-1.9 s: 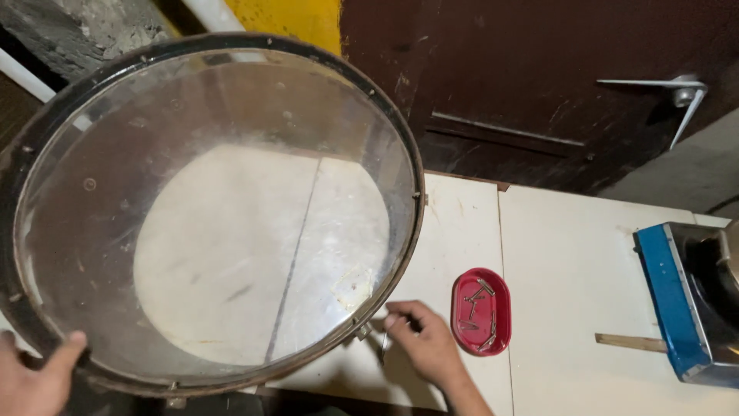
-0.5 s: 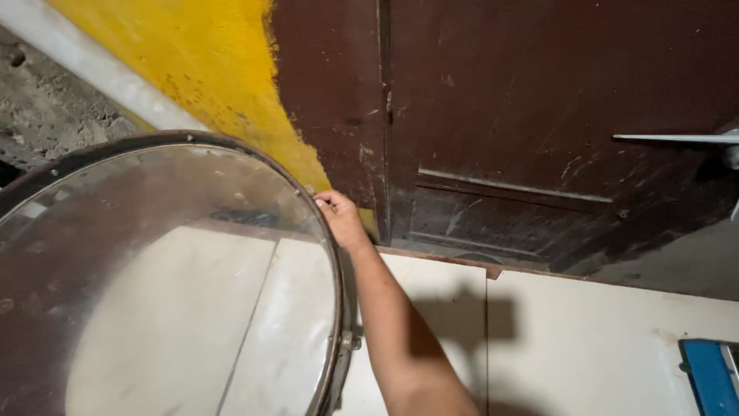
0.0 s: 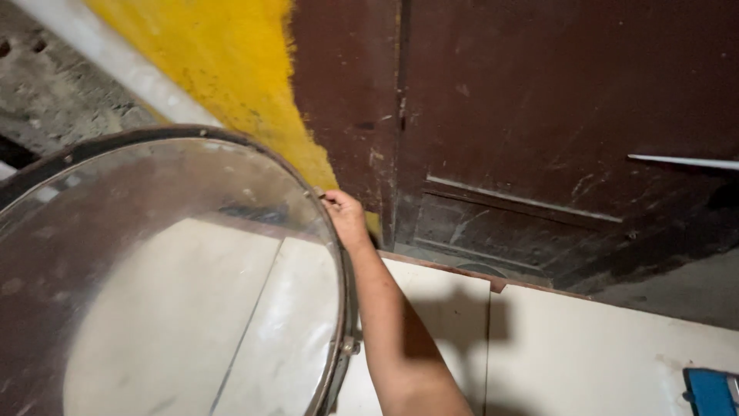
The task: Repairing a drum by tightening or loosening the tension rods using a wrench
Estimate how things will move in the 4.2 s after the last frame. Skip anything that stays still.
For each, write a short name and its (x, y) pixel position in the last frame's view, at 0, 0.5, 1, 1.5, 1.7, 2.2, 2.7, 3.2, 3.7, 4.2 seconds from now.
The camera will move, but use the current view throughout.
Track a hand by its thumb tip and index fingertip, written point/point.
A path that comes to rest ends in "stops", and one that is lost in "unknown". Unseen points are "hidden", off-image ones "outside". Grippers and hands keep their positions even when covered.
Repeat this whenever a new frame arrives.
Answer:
large drum with clear head: hidden (139, 334) (68, 404) outside outside outside outside outside outside outside
right hand: (322, 199)/(322, 190) (329, 195)/(330, 187) (321, 374)/(328, 347) outside outside outside outside outside outside outside

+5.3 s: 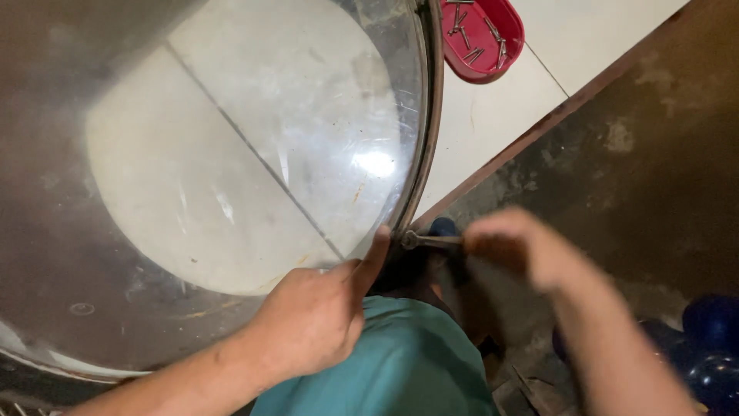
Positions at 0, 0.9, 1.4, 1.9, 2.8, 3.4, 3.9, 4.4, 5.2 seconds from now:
large drum with clear head: (167, 139) (162, 170) (166, 165) (185, 148) (175, 154) (175, 153) (170, 157) (171, 163) (198, 167)
small silver wrench: (448, 242) (416, 288) (387, 288) (385, 268) (404, 265) (392, 274) (393, 264) (399, 260) (432, 210)
right hand: (501, 278)/(468, 251) (423, 312)/(412, 317) (381, 303)/(370, 321) (372, 286)/(361, 283) (404, 275)/(389, 300) (391, 287)/(391, 310) (385, 281)/(365, 281) (392, 278)/(375, 282) (457, 210)/(450, 208)

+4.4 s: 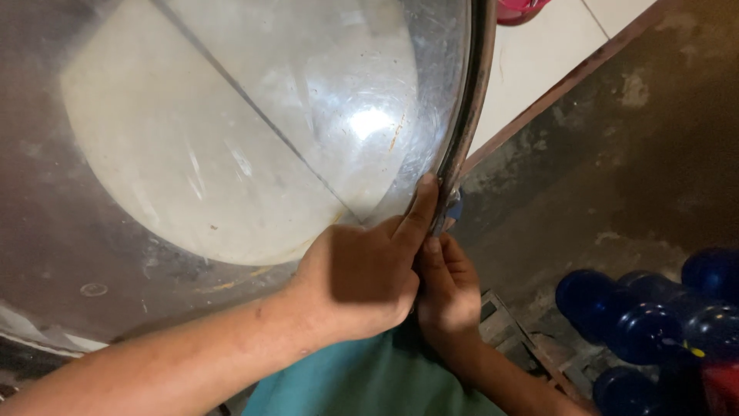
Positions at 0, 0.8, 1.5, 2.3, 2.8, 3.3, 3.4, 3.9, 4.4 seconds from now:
large drum with clear head: (185, 116) (218, 119) (184, 122) (207, 109) (259, 54) (254, 40) (252, 36) (246, 19) (78, 72)
small silver wrench: (439, 223) (470, 168) (457, 231) (422, 221) (425, 219) (452, 190) (447, 173) (506, 146) (454, 230)
left hand: (407, 261)/(431, 177) (399, 267)/(427, 180) (396, 269)/(423, 179) (413, 273)/(430, 173) (388, 251)/(414, 164) unknown
right hand: (432, 242)/(412, 247) (500, 166)/(489, 164) (463, 255)/(452, 261) (406, 244)/(409, 246) (420, 228)/(408, 240) (466, 204)/(455, 209) (475, 180)/(464, 176) (534, 160)/(537, 170) (454, 248)/(439, 255)

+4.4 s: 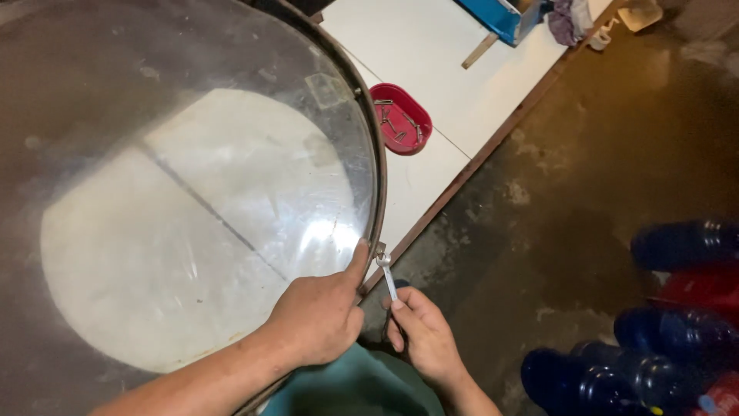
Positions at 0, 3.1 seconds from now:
large drum with clear head: (133, 191) (263, 169)
left hand: (353, 307)/(364, 244) (334, 282)/(332, 237)

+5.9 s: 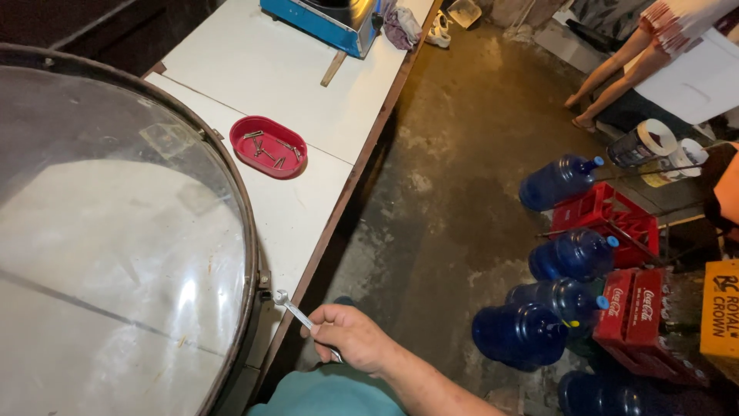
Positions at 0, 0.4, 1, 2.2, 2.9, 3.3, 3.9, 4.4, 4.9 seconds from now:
large drum with clear head: (63, 260) (63, 260) outside outside outside outside outside outside outside
small silver wrench: (304, 320) (301, 305) (304, 306) (302, 288) (313, 259) (296, 300) (294, 295) (272, 250) (306, 297)
right hand: (311, 328)/(306, 334) (309, 317)/(308, 324) (311, 316)/(312, 327) (310, 296)/(302, 303) (325, 246)/(332, 251) (313, 302)/(315, 319) (304, 298)/(309, 311) (269, 236)/(276, 231) (322, 304)/(321, 313)

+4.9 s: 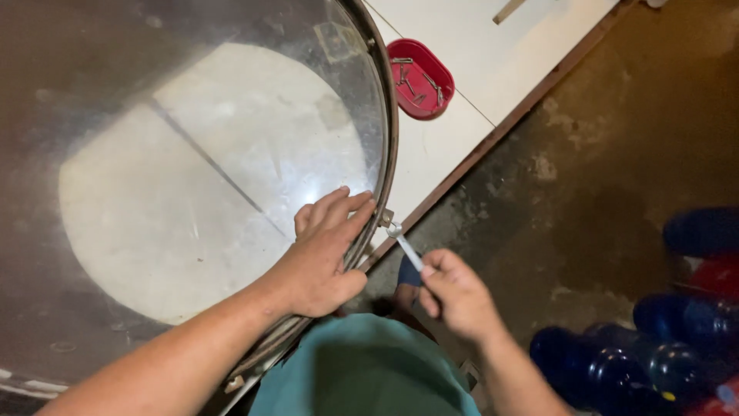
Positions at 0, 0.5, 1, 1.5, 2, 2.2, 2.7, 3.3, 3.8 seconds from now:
large drum with clear head: (144, 156) (149, 156) (159, 152) (161, 150) (159, 150) (152, 152) (157, 153) (166, 151) (182, 137)
small silver wrench: (411, 253) (395, 252) (374, 250) (411, 240) (423, 177) (429, 223) (399, 254) (384, 247) (400, 201)
right hand: (425, 267)/(420, 274) (399, 270)/(395, 276) (364, 263)/(366, 269) (418, 253)/(414, 255) (435, 176)/(438, 178) (445, 233)/(438, 236) (405, 270)/(394, 267) (383, 266)/(376, 267) (412, 190)/(410, 191)

